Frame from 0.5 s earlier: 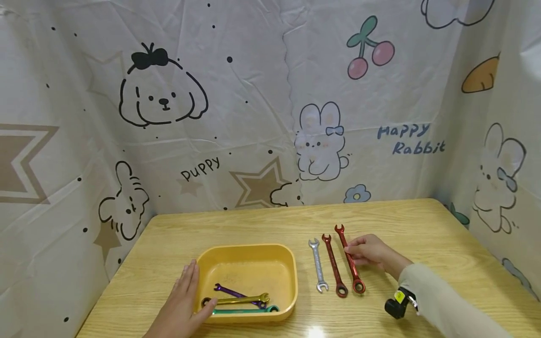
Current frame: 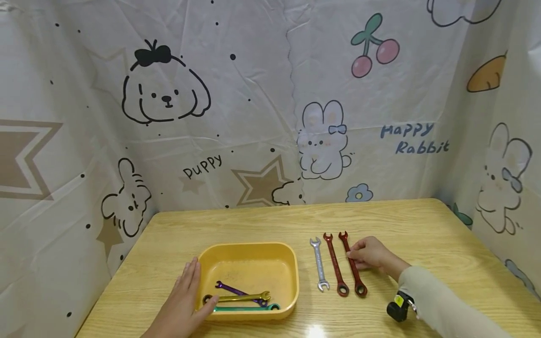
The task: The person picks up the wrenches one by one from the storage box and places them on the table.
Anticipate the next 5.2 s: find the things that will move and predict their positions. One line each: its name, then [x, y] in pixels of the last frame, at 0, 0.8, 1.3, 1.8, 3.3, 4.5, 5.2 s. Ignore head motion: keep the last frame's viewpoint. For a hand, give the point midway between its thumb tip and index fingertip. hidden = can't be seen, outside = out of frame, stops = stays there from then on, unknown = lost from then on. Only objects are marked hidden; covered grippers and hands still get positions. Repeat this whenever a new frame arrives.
right hand: [345, 254] [348, 256] [349, 257] [348, 256] [238, 253] [244, 288] [244, 289]

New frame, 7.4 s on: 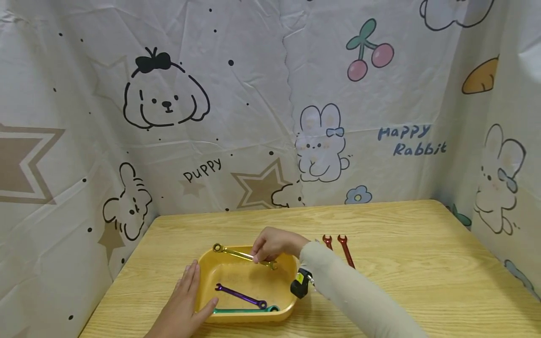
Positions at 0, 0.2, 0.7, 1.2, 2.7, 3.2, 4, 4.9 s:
gold wrench: [244, 256] [245, 253] [259, 243] [293, 235] [365, 262] stops
right hand: [253, 257] [253, 255] [264, 247] [294, 239] [363, 264] [363, 265] [367, 268] [367, 262]

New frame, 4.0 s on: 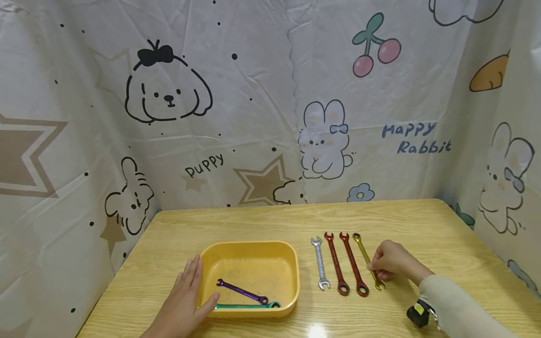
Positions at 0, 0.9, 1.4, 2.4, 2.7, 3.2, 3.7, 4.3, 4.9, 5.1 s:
purple wrench: [243, 291] [243, 291] [243, 291] [243, 291] [243, 291] [243, 291] [243, 291] [243, 292] [248, 281] [247, 281]
right hand: [369, 266] [369, 261] [326, 235] [254, 246] [243, 253] [239, 262] [235, 268] [237, 283] [245, 280] [245, 281]

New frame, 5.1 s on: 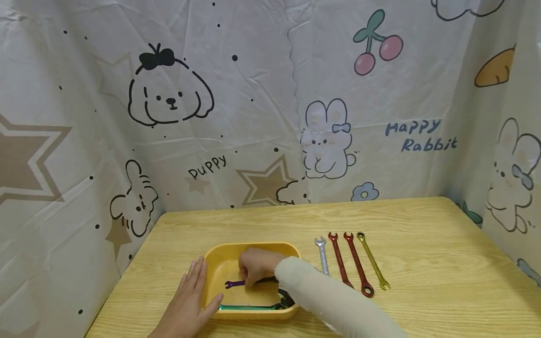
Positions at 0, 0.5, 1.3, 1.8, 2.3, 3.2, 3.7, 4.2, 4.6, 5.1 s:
purple wrench: [251, 282] [252, 277] [252, 254] [287, 234] [346, 231] [384, 253] [384, 256] stops
right hand: [248, 282] [245, 276] [246, 250] [280, 227] [338, 223] [374, 244] [376, 249] stops

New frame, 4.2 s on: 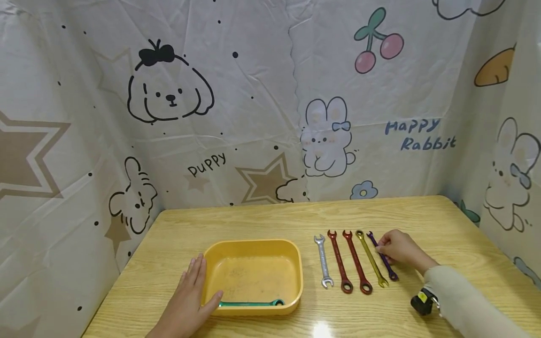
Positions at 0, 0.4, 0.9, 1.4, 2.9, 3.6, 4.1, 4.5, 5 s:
right hand: [375, 248] [376, 249] [377, 250] [377, 250] [255, 250] [240, 279] [241, 293] [244, 293] [245, 296]

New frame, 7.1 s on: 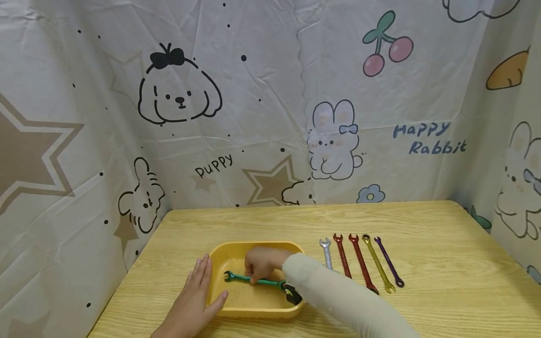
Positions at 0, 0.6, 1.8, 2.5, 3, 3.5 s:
green wrench: [257, 281] [257, 267] [372, 234] [401, 255] [403, 261] hidden
right hand: [252, 279] [252, 262] [363, 227] [393, 246] [394, 252] unknown

